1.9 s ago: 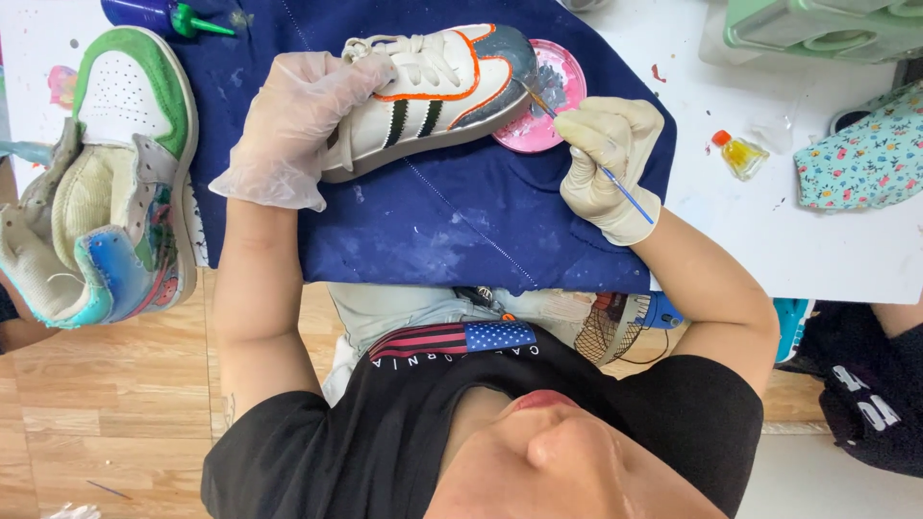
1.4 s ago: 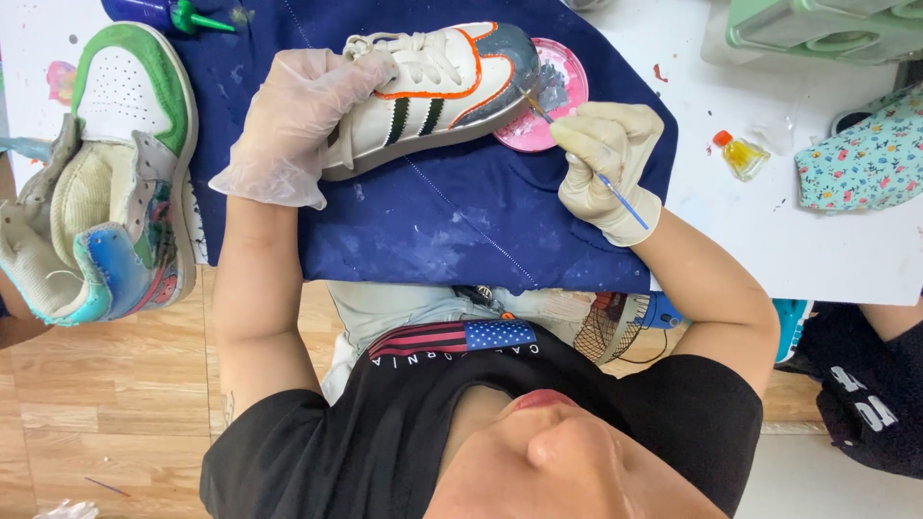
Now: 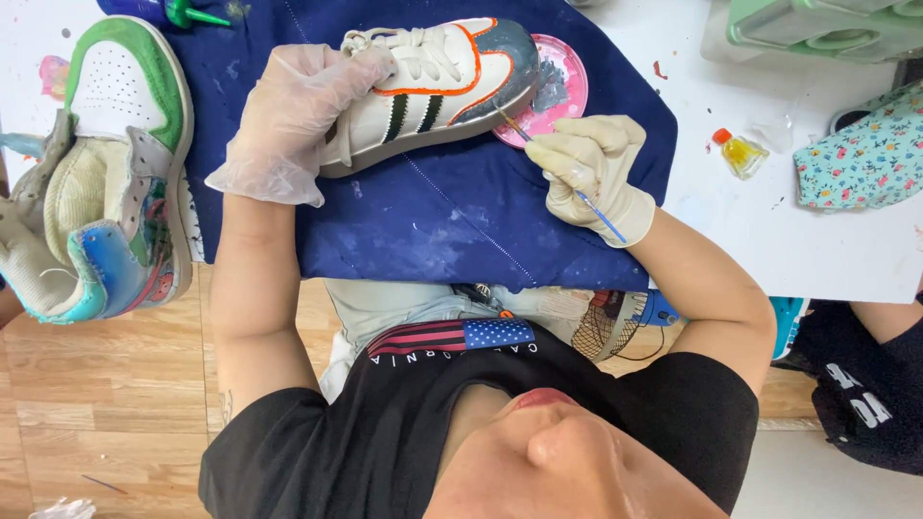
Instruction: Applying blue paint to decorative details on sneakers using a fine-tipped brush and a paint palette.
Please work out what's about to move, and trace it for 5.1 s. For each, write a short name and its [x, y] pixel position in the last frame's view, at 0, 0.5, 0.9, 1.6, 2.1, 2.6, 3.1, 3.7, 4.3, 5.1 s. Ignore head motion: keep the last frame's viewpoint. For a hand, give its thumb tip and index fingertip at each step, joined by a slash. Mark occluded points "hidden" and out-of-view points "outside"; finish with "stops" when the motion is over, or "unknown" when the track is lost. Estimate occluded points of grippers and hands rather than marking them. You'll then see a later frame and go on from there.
fine paintbrush with blue handle: [562, 176] [574, 167] [565, 174] [552, 180] [647, 71] [648, 116] [621, 130] [621, 137] [619, 116] [638, 123]
left hand: [386, 60]/[336, 102] [387, 62]/[338, 105] [387, 61]/[344, 104] [386, 60]/[341, 105] [389, 56]/[361, 93] [386, 53]/[363, 85] [386, 56]/[349, 92] [388, 58]/[351, 92] [386, 56]/[350, 93] [386, 57]/[358, 89]
right hand: [560, 154]/[534, 148] [567, 149]/[545, 142] [556, 154]/[533, 148] [544, 159]/[521, 154] [644, 55]/[606, 69] [635, 101]/[607, 91] [611, 118]/[576, 105] [606, 122]/[576, 112] [611, 96]/[591, 91] [635, 115]/[595, 101]

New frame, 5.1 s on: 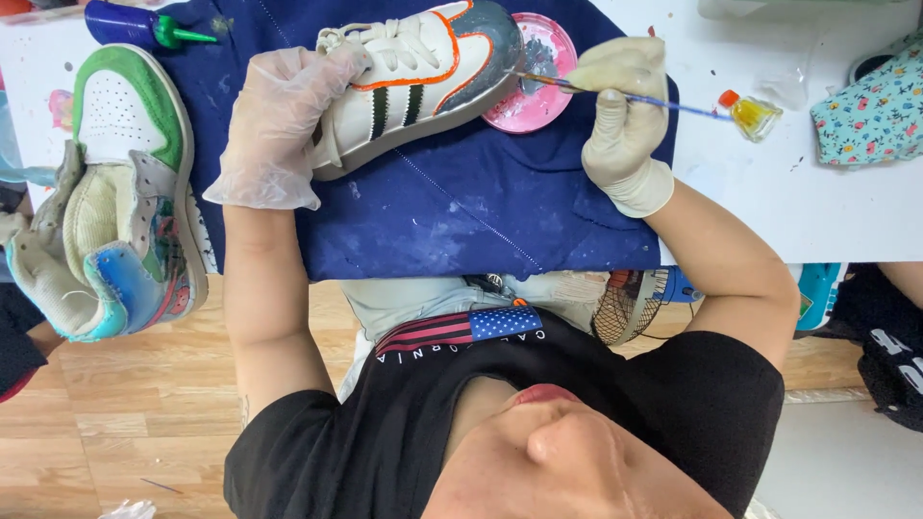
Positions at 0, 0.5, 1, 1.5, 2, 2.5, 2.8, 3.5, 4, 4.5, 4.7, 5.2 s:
white sneaker with black stripes and orange trim: [405, 84] [403, 86] [400, 89] [403, 89] [405, 90] [407, 88] [408, 89] [401, 89] [403, 90] [401, 92] [392, 80] [365, 56]
fine paintbrush with blue handle: [620, 95] [562, 135] [566, 133] [562, 138] [563, 143] [600, 99] [570, 146] [535, 163] [523, 161] [600, 142] [616, 96] [590, 101]
left hand: [362, 56]/[338, 91] [365, 58]/[326, 104] [366, 62]/[325, 111] [366, 61]/[338, 105] [366, 61]/[343, 99] [364, 57]/[328, 96] [363, 56]/[326, 96] [368, 58]/[314, 109] [366, 59]/[315, 87] [367, 63]/[317, 99] [340, 50]/[313, 42] [354, 33]/[331, 100]
right hand: [615, 87]/[575, 77] [550, 129]/[520, 121] [554, 125]/[533, 116] [547, 126]/[526, 116] [555, 133]/[531, 121] [586, 84]/[561, 76] [557, 136]/[534, 123] [527, 158]/[498, 143] [517, 153]/[490, 140] [588, 124]/[565, 110] [615, 82]/[590, 71] [583, 88]/[566, 67]

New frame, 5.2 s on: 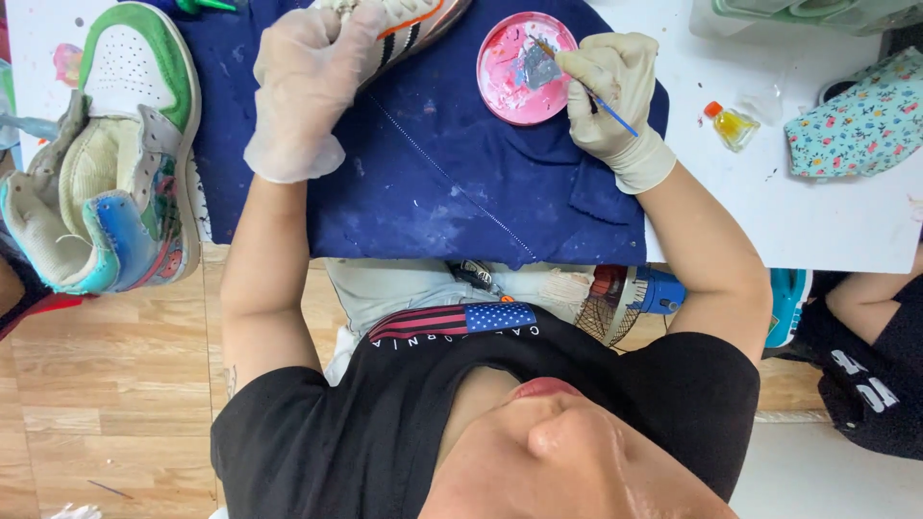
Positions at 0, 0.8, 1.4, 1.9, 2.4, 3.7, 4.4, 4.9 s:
white sneaker with black stripes and orange trim: [378, 26] [384, 133] [391, 117] [381, 116] [349, 143] [331, 208] stops
fine paintbrush with blue handle: [586, 87] [630, 68] [596, 79] [589, 94] [577, 133] [552, 119] stops
left hand: [368, 5]/[340, 68] [440, 193]/[423, 171] [325, 131]/[348, 127] [337, 150]/[334, 107] [303, 166]/[269, 150] [207, 277]/[269, 310] [474, 236]/[439, 178] [535, 318]/[527, 260]
right hand: [579, 77]/[564, 57] [625, 53]/[605, 28] [591, 58]/[578, 33] [594, 91]/[575, 80] [556, 119]/[561, 112] [696, 94]/[686, 72] [529, 226]/[459, 155] [537, 309]/[510, 180]

